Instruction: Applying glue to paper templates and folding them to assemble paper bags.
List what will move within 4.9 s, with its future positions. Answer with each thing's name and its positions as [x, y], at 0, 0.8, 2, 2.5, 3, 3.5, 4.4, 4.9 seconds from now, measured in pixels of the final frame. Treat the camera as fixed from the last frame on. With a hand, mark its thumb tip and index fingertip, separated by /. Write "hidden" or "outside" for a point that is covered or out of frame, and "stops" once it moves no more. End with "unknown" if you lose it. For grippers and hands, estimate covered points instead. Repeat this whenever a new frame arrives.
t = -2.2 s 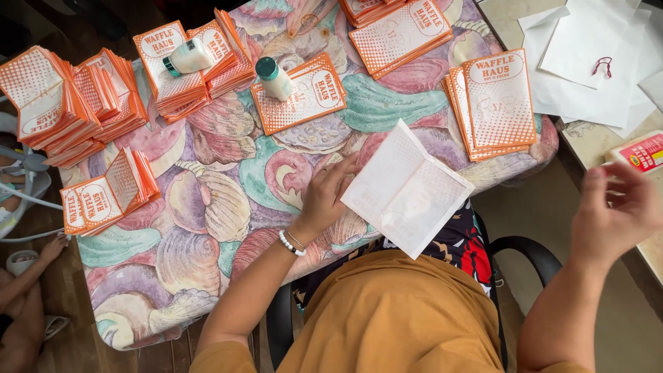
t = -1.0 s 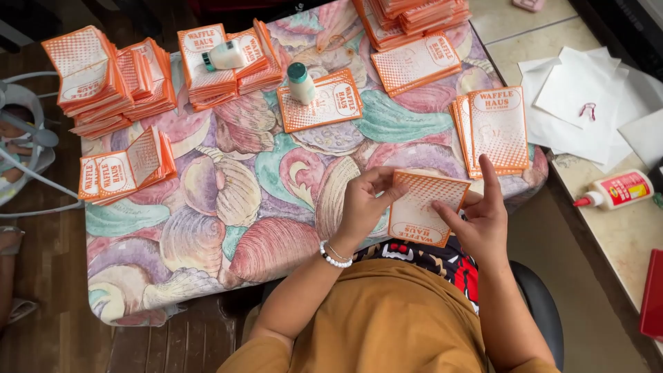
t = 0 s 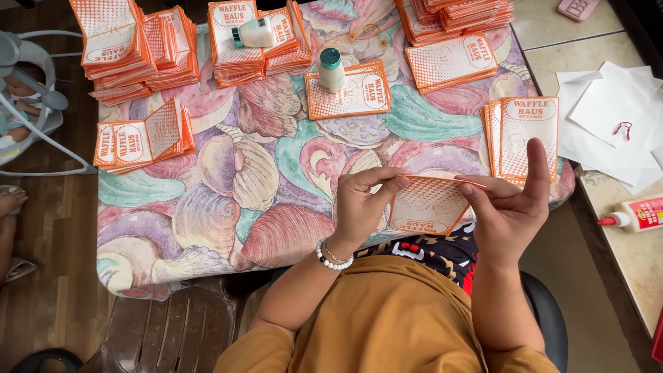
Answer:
orange and white Waffle Haus paper bag: [431, 205] [426, 201] [418, 189] [449, 203] [467, 191] [470, 186] [467, 196] [460, 188]
left hand: [407, 180]/[408, 174] [403, 171]/[404, 167] [395, 171]/[395, 167] [432, 183]/[428, 180] [451, 191]/[453, 187] [417, 165]/[415, 164] [412, 166]/[411, 162] [416, 166]/[418, 164]
right hand: [464, 184]/[537, 145] [463, 178]/[528, 137] [457, 164]/[499, 134] [478, 176]/[532, 144] [463, 194]/[499, 161] [524, 185]/[582, 158] [525, 183]/[587, 161] [482, 175]/[504, 154]

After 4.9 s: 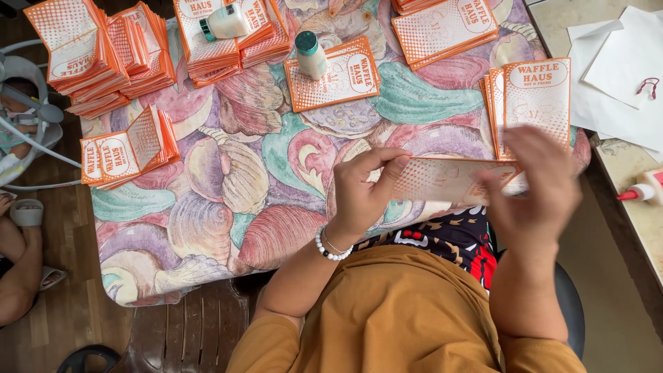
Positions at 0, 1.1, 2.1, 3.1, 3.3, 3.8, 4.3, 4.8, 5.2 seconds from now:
orange and white Waffle Haus paper bag: [454, 179] [404, 159] [461, 139] [541, 97] [530, 99] [522, 99] [523, 108] [519, 106] [453, 23]
small stack of orange and white paper bags: [528, 107] [528, 107] [528, 107] [527, 112] [516, 114] [510, 102] [527, 97] [522, 102] [454, 28]
left hand: [404, 159]/[406, 155] [339, 140]/[344, 141] [373, 146]/[375, 153] [507, 106]/[500, 109] [494, 113]/[494, 103] [482, 114]/[462, 89] [481, 119]/[485, 99] [470, 111]/[471, 109] [367, 51]/[349, 20]
right hand: [477, 163]/[502, 137] [478, 165]/[474, 123] [477, 164]/[512, 130] [541, 119]/[591, 88] [531, 119]/[581, 88] [518, 116]/[553, 75] [515, 122]/[536, 95] [531, 108]/[580, 65] [486, 29]/[503, 8]

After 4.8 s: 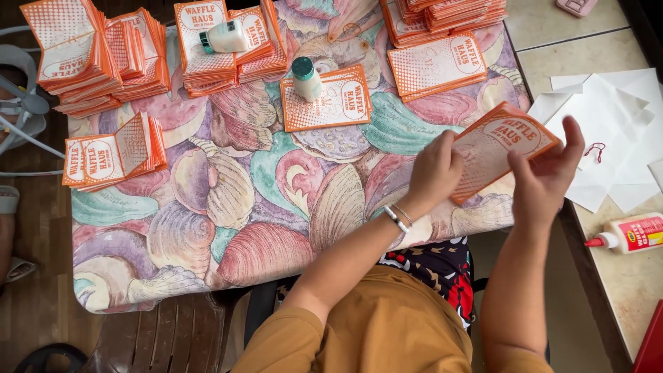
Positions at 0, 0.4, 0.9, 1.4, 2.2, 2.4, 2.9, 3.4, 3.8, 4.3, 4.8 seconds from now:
orange and white Waffle Haus paper bag: [499, 151] [446, 63] [435, 66] stops
small stack of orange and white paper bags: [501, 151] [445, 69] hidden hidden hidden hidden hidden hidden hidden hidden hidden
small white bottle with green cap: [306, 79] [306, 79] [306, 79] [250, 67] [319, 68] [314, 64] stops
thin stack of orange and white paper templates: [326, 98] [326, 98] [326, 98] [330, 112] [361, 132] [362, 132] [365, 128] [366, 130] [366, 135] [361, 136] [351, 141]
left hand: [455, 150]/[456, 149] [360, 86]/[344, 56] [329, 87]/[295, 64] [275, 68]/[254, 59] [332, 77]/[309, 48] [292, 81]/[293, 67] [315, 124]/[333, 120] [326, 135]/[322, 120] [321, 138]/[324, 125] [328, 139]/[321, 130] [329, 146]/[324, 131]
right hand: [510, 155]/[556, 121] [475, 73]/[492, 55] [417, 52]/[435, 30] [343, 105]/[349, 83] [394, 122]/[393, 118] [390, 123]/[389, 114] [394, 127]/[414, 89] [398, 129]/[411, 97] [411, 119]/[417, 108] [409, 119]/[439, 77] [358, 125]/[357, 127]

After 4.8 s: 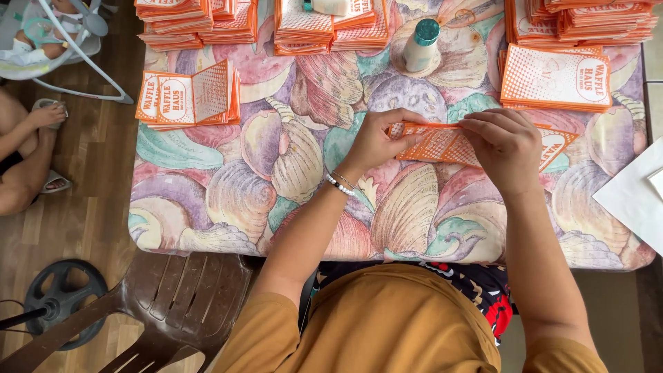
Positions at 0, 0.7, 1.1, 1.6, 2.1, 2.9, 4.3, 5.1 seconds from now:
thin stack of orange and white paper templates: [456, 141] [452, 140] [453, 138] [453, 138] [451, 133] [447, 133] [410, 111] [403, 102]
orange and white Waffle Haus paper template: hidden hidden hidden hidden hidden hidden [451, 205] [438, 166]
left hand: [424, 140]/[425, 123] [422, 135]/[418, 120] [419, 133]/[415, 118] [420, 131]/[414, 119] [421, 131]/[417, 119] [423, 135]/[419, 119] [378, 91]/[375, 77] [362, 113]/[362, 80]
right hand: [460, 124]/[459, 126] [472, 123]/[475, 121] [491, 119]/[498, 117] [480, 121]/[486, 116] [459, 128]/[456, 127] [450, 133]/[442, 140] [425, 172]/[420, 165] [438, 114]/[454, 61]

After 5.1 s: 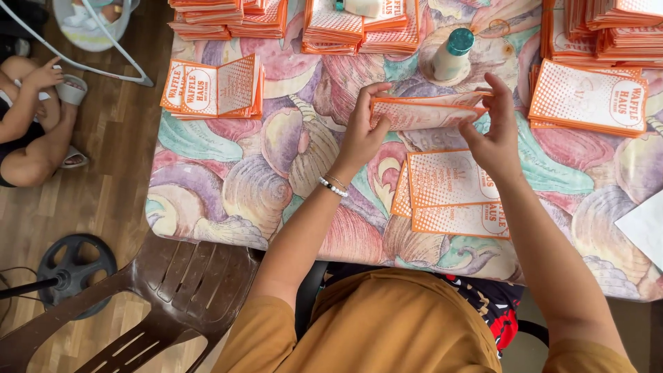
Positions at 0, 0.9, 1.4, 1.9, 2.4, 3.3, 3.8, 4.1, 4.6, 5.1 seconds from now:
small white bottle with green cap: [453, 55] [551, 21] [471, 71] stops
thin stack of orange and white paper templates: [428, 111] [460, 80] [459, 86] stops
orange and white Waffle Haus paper template: hidden hidden hidden hidden hidden hidden [418, 193] [375, 196] [367, 199] [363, 195]
orange and white Waffle Haus paper template: [456, 177] [456, 177] [456, 177] [467, 193] [484, 183] [498, 200] [458, 185] [437, 184] [430, 183] [486, 186]
left hand: [386, 120]/[390, 87] [422, 64]/[426, 44] [469, 122]/[468, 96] [462, 213]/[464, 160] [498, 199]/[477, 173] [480, 216]/[478, 203] [423, 202]/[419, 186] [364, 205]/[353, 173] [391, 235]/[397, 214] [392, 239]/[400, 219]
right hand: [463, 126]/[486, 74] [523, 37]/[577, 0] [484, 104]/[543, 54] [504, 282]/[538, 260] [521, 252]/[616, 237] [487, 217]/[511, 189] [463, 204]/[467, 200] [448, 199]/[454, 189] [447, 195]/[457, 181] [500, 201]/[506, 212]

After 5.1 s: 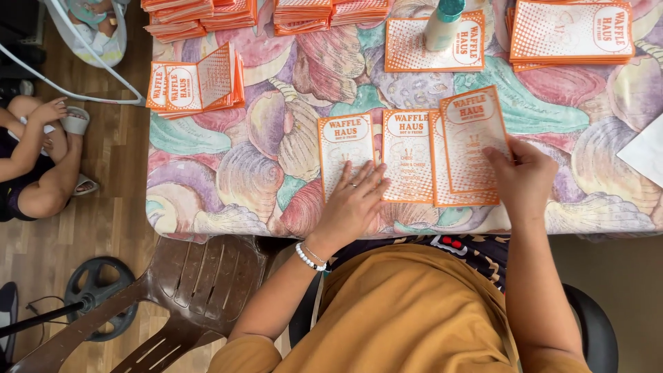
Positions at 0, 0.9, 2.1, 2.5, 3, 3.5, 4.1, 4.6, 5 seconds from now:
orange and white Waffle Haus paper template: [476, 140] [503, 140] [639, 136] [622, 144] stops
left hand: [386, 204]/[391, 183] [403, 208]/[409, 183] [487, 211]/[507, 191] [489, 213]/[511, 192] [480, 155]/[489, 120] [464, 41]/outside [487, 29]/outside [602, 188]/[598, 179] [567, 191]/[569, 195]
right hand: [491, 151]/[499, 161] [512, 148]/[514, 152] [632, 156]/[636, 161] outside outside outside outside outside outside

